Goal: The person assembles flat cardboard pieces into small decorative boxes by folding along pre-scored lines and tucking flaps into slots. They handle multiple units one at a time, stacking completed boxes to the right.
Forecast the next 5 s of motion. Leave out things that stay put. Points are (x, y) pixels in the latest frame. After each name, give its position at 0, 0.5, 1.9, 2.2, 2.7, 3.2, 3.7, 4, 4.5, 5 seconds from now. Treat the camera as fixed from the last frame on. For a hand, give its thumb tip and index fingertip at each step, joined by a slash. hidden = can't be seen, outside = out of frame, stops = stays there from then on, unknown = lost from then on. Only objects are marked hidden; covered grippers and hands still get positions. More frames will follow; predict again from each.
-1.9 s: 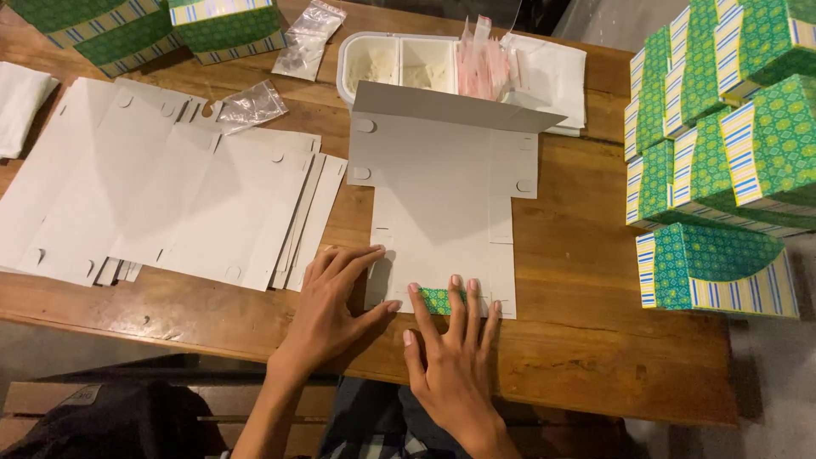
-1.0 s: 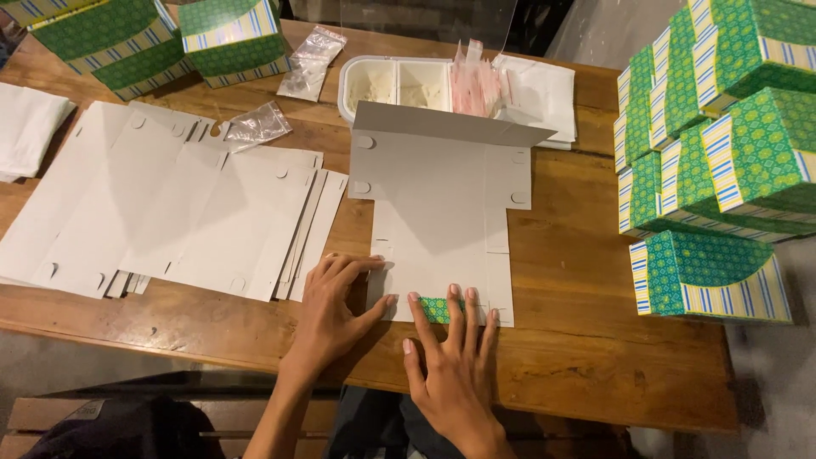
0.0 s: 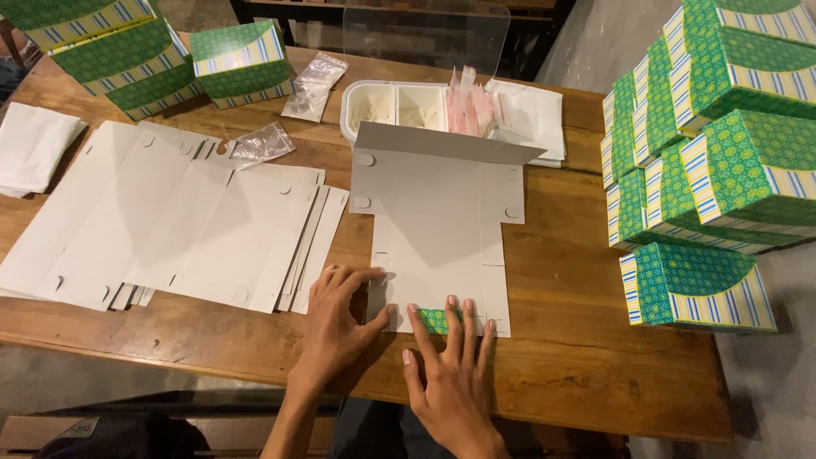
left hand: (391, 306)/(384, 278) (395, 330)/(399, 302) (376, 345)/(395, 341) (386, 345)/(400, 344) (385, 346)/(403, 343) (375, 351)/(407, 345) (385, 328)/(406, 317) (385, 336)/(386, 320) (394, 349)/(399, 336) (403, 354)/(400, 343)
right hand: (407, 354)/(409, 305) (409, 354)/(417, 311) (519, 351)/(506, 347) (515, 342)/(510, 315) (510, 346)/(504, 311) (512, 345)/(506, 310) (506, 344)/(506, 306) (501, 343)/(500, 310) (486, 352)/(484, 331) (489, 354)/(485, 346)

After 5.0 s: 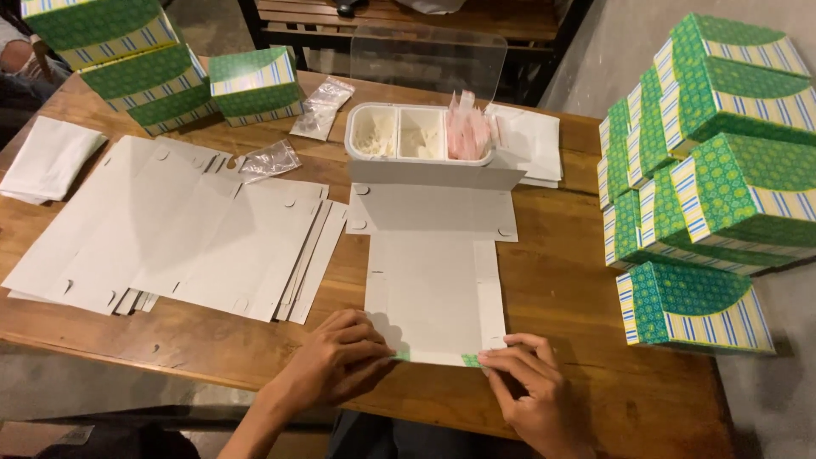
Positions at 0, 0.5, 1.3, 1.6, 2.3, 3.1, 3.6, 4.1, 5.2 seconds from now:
left hand: (396, 365)/(393, 355) (397, 379)/(406, 337) (406, 387)/(423, 329) (466, 353)/(464, 290) (465, 324)/(468, 264) (464, 327)/(464, 289) stops
right hand: (482, 368)/(478, 360) (484, 376)/(476, 326) (501, 361)/(512, 322) (505, 344)/(505, 321) (467, 303)/(461, 299) (470, 295)/(488, 210) (473, 290)/(488, 207) (465, 311)/(490, 206) (465, 337)/(476, 213)

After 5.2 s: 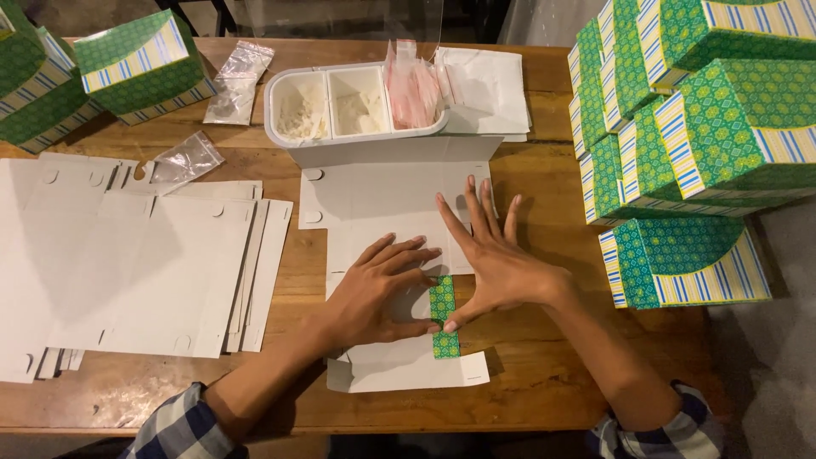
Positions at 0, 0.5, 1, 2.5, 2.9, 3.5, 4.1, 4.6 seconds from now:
green patterned cardboard box blank: (400, 255) (400, 255) (399, 255) (400, 256) (405, 266) (389, 272) (400, 263) (401, 259)
left hand: (438, 334)/(435, 288) (437, 334)/(434, 288) (438, 334)/(433, 288) (432, 337)/(436, 292) (367, 323)/(344, 279) (363, 394)/(343, 328) (347, 307)/(343, 280) (353, 291)/(343, 272)
right hand: (442, 341)/(438, 194) (444, 288)/(466, 165) (445, 298)/(462, 173) (443, 318)/(448, 191) (448, 333)/(404, 270) (434, 335)/(374, 299) (436, 325)/(366, 309) (420, 315)/(369, 307)

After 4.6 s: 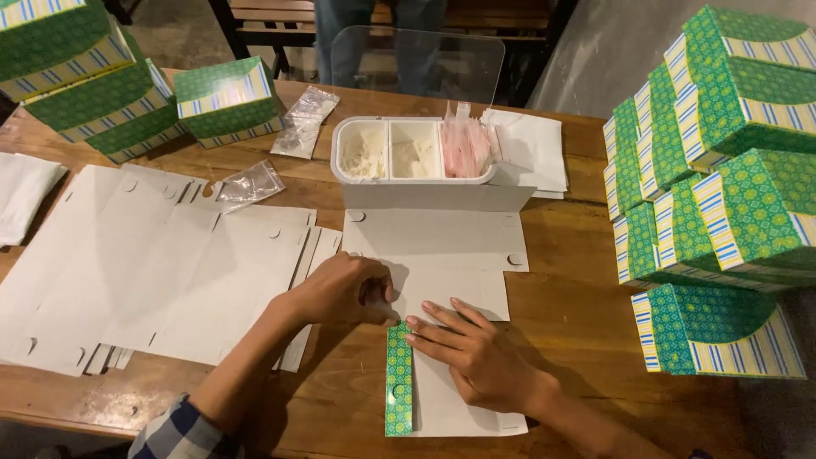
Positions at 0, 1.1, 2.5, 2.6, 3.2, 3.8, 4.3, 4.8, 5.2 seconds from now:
left hand: (391, 322)/(383, 303) (396, 387)/(412, 295) (391, 397)/(427, 275) (391, 394)/(426, 276) (388, 343)/(417, 266) (390, 361)/(421, 265) (388, 397)/(424, 267) (388, 405)/(421, 268) (390, 395)/(423, 270)

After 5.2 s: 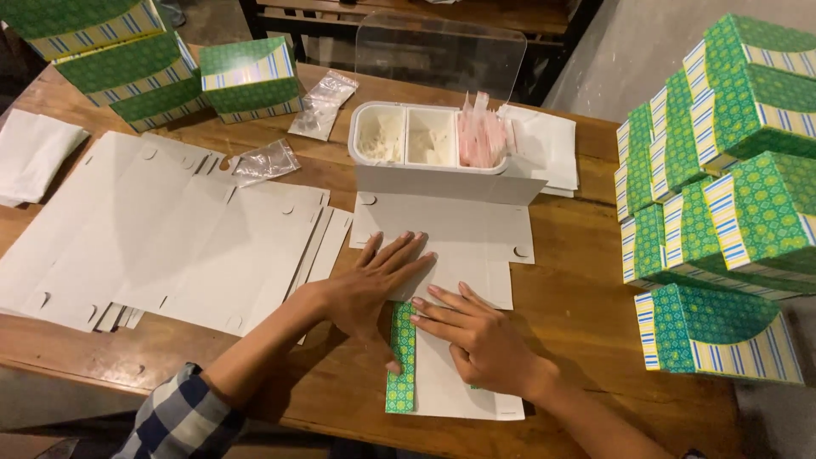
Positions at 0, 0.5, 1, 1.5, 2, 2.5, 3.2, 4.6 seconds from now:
green patterned cardboard box blank: (445, 282) (446, 287) (449, 292) (462, 343) (490, 391) (443, 379) (442, 356) (451, 349)
left hand: (393, 373)/(432, 255) (401, 329)/(432, 259) (411, 393)/(437, 313) (379, 409)/(401, 388) (393, 378)/(390, 345) (404, 304)/(399, 294) (478, 349)/(476, 285) (477, 336)/(479, 264)
right hand: (460, 334)/(412, 320) (458, 335)/(413, 320) (505, 357)/(473, 344) outside/(536, 392) (613, 404)/(667, 449) (520, 321)/(521, 311) (512, 290)/(510, 295) (496, 287)/(519, 310)

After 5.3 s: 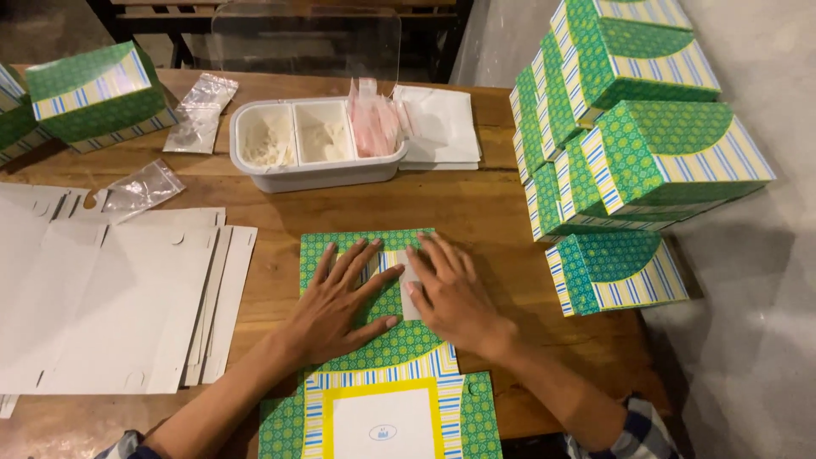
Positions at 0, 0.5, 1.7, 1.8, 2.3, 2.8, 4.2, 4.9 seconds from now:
left hand: (401, 324)/(402, 270) (401, 332)/(407, 265) (398, 346)/(415, 303) (398, 346)/(410, 307) (396, 345)/(419, 296) (396, 343)/(420, 297) (395, 342)/(407, 294) (383, 336)/(404, 299)
right hand: (411, 286)/(406, 251) (400, 360)/(414, 305) (402, 301)/(415, 258) (398, 291)/(412, 252) (405, 341)/(418, 287) (401, 350)/(421, 290) (402, 354)/(415, 298) (419, 308)/(415, 267)

